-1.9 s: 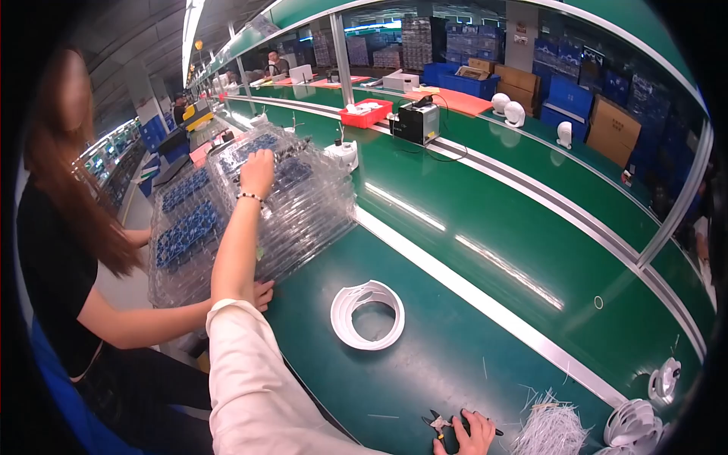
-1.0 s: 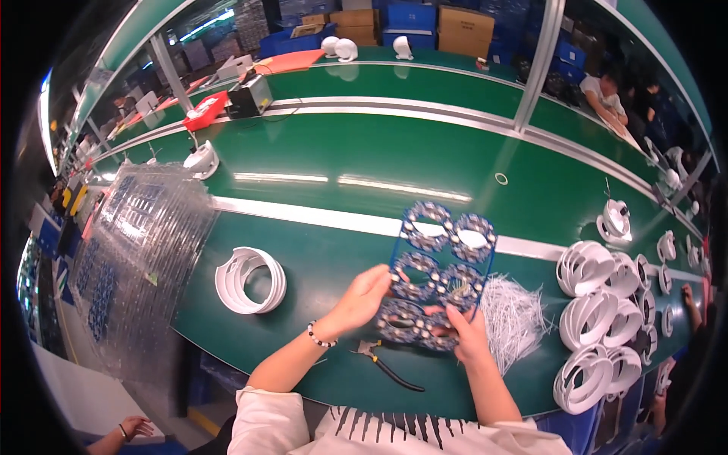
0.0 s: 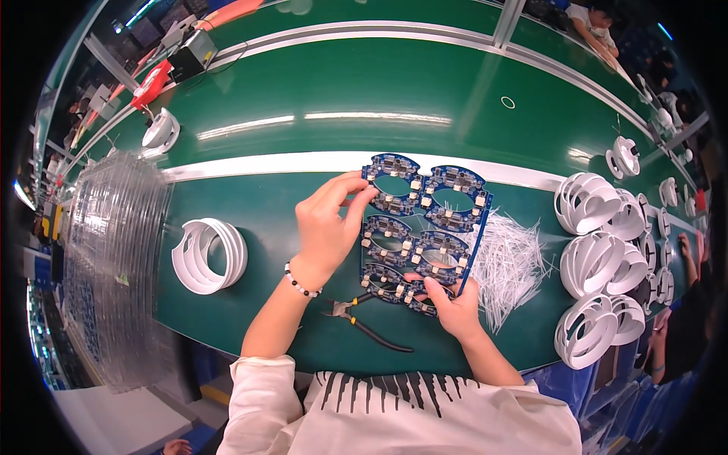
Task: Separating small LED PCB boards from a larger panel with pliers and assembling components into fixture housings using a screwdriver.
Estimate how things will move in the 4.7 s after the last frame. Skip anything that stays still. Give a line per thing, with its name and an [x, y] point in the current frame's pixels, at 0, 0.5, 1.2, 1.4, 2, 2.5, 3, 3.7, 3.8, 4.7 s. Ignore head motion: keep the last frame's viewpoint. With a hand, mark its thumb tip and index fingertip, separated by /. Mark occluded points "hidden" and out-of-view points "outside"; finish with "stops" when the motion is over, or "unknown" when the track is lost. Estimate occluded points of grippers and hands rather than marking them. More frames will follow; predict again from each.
blue LED circuit board panel: [420, 237] [415, 241] [421, 240] [419, 241] [418, 245] [416, 244] [420, 239] [426, 237] [431, 236] [379, 241]
left hand: [373, 189]/[364, 184] [367, 192]/[356, 187] [368, 198]/[369, 187] [369, 198]/[366, 192] [357, 196]/[359, 190] [363, 204]/[363, 197] [364, 190]/[358, 180] [381, 194]/[365, 197] [384, 192]/[367, 194] [339, 210]/[331, 217]
right hand: [426, 279]/[422, 262] [434, 273]/[420, 262] [438, 273]/[427, 259] [435, 273]/[424, 262] [435, 270]/[422, 267] [433, 274]/[423, 264] [434, 272]/[423, 262] [442, 267]/[440, 254] [444, 265]/[442, 253] [393, 263]/[386, 259]

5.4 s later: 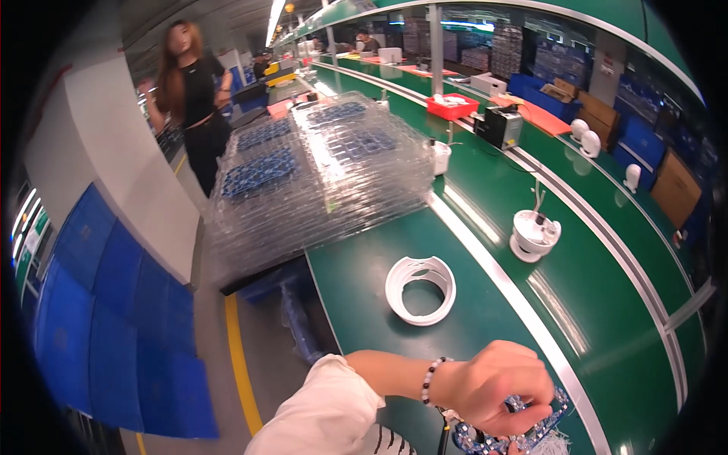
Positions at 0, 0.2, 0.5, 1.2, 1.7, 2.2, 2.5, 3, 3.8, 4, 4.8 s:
blue LED circuit board panel: [518, 427] [541, 415] [537, 411] [499, 426] [479, 377] [487, 356] [478, 360] [473, 367] stops
black and yellow cutting pliers: [446, 427] [446, 427] [446, 427] [446, 427] [446, 427] [449, 429] [491, 450] [621, 251] [601, 282] [607, 292] [567, 218]
left hand: [542, 415]/[546, 418] [507, 444]/[523, 432] [516, 450]/[528, 448] [533, 382]/[557, 328] [500, 327]/[502, 333] [498, 310]/[503, 315] [500, 318]/[502, 320] [484, 323]/[487, 306] [479, 328]/[490, 314] stops
right hand: [509, 444]/[509, 444] [511, 442]/[515, 439] [506, 450]/[510, 445] [494, 453]/[497, 445] [441, 447]/[477, 421] outside/[469, 428] outside/[509, 445] [640, 257]/[634, 243] [618, 287]/[613, 278] [625, 294]/[620, 291] [589, 226]/[581, 212]

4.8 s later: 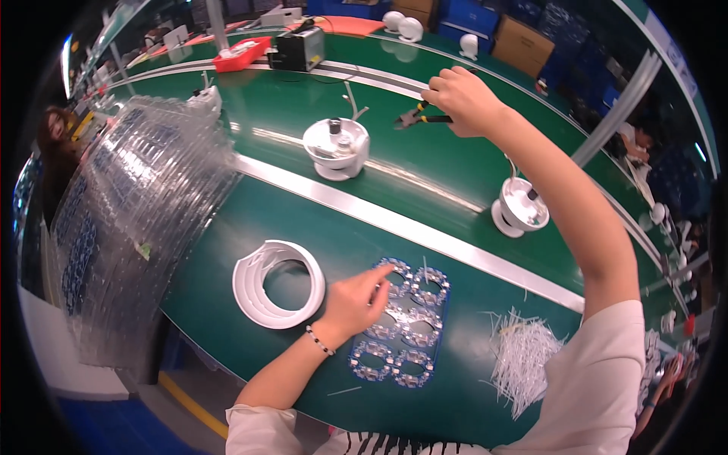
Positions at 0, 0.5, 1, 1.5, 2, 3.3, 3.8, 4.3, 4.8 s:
black and yellow cutting pliers: [423, 114] [382, 111] [385, 126] [407, 129] [433, 132] [497, 380] [499, 380] [471, 405] [455, 408]
left hand: [385, 285]/[390, 269] [395, 296]/[403, 279] [381, 297]/[384, 270] [395, 323]/[394, 281] [401, 327]/[400, 312] [293, 183]/[291, 186] [289, 178]/[286, 177] [502, 340]/[502, 338] [473, 395]/[478, 408]
right hand: [455, 112]/[438, 101] [408, 116]/[399, 106] [402, 135]/[394, 122] [428, 135]/[423, 126] [461, 135]/[455, 130] [476, 382]/[482, 366] [476, 383]/[483, 366] [457, 411]/[454, 389] [437, 422]/[446, 411]

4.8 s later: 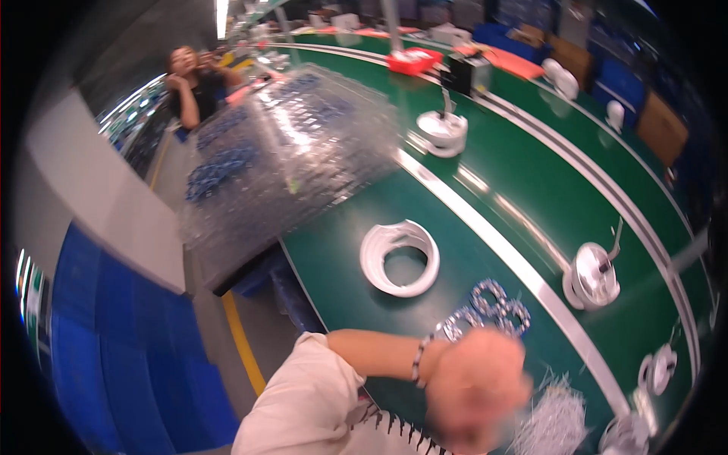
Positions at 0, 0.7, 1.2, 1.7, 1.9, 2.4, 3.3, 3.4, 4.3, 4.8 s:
black and yellow cutting pliers: [473, 422] [444, 415] [424, 398] [425, 397] [424, 396] [423, 396] [424, 398] [424, 398] [430, 395] [462, 386]
left hand: [504, 395]/[503, 404] [476, 278]/[483, 273] [475, 281]/[472, 277] [476, 281]/[471, 280] [477, 280]/[473, 278] [475, 279]/[471, 277] [492, 290]/[485, 286] [490, 288]/[484, 285] [525, 359]/[538, 356] [483, 324]/[411, 223]
right hand: [449, 436]/[463, 431] [433, 426]/[447, 402] [426, 419]/[443, 393] [426, 418]/[443, 392] [426, 418]/[443, 391] [426, 417]/[442, 390] [427, 418]/[443, 393] [427, 418]/[441, 393] [430, 415]/[447, 385] [460, 393]/[475, 375]

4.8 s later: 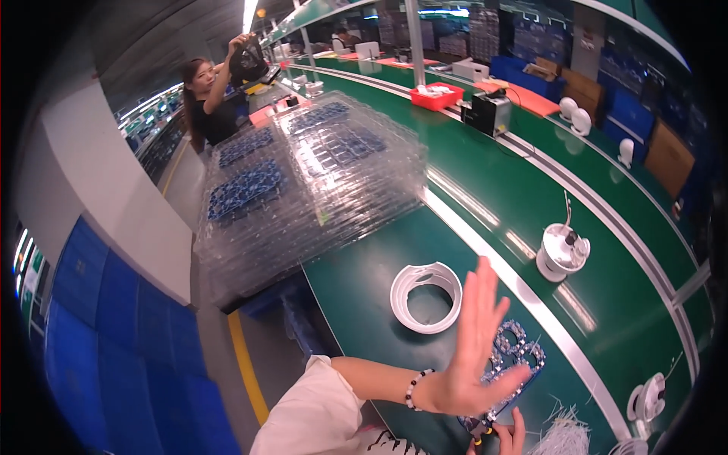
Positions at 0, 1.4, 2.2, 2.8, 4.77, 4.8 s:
black and yellow cutting pliers: [483, 433] [609, 233] [610, 266] [606, 387] [469, 414] [469, 415]
left hand: [524, 387]/[473, 291] outside/[441, 452] [434, 454]/[443, 451] [457, 430]/[461, 439] [518, 333]/[511, 325] [517, 333]/[511, 325]
right hand: [480, 440]/[498, 424] [628, 246]/[622, 231] [630, 272]/[624, 264] [594, 402]/[616, 380] [456, 428]/[461, 415] [456, 428]/[461, 415]

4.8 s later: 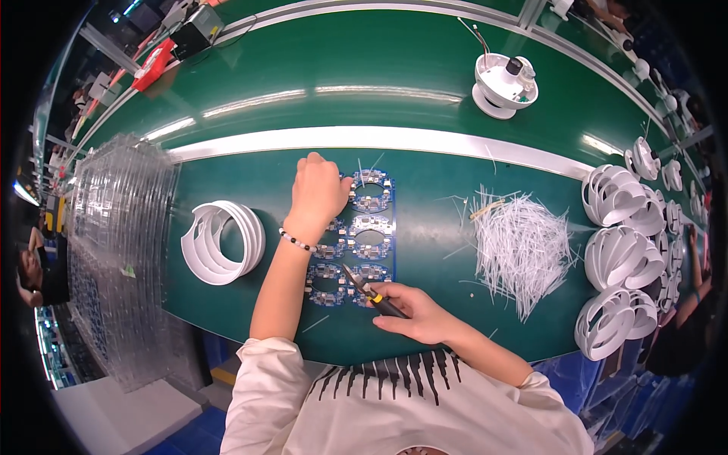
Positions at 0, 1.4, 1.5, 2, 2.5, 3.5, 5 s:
black and yellow cutting pliers: [373, 296] hidden hidden [354, 284] [381, 305] stops
left hand: [345, 180]/[330, 179] [303, 164]/[288, 162] [310, 166]/[296, 165] [374, 153]/[367, 167] [340, 204]/[337, 195] [349, 202]/[340, 197] [355, 182]/[352, 183]
right hand: [373, 320]/[369, 302] [315, 264]/[315, 263] [319, 268]/[331, 273] [353, 310]/[343, 293] [381, 329]/[361, 300] stops

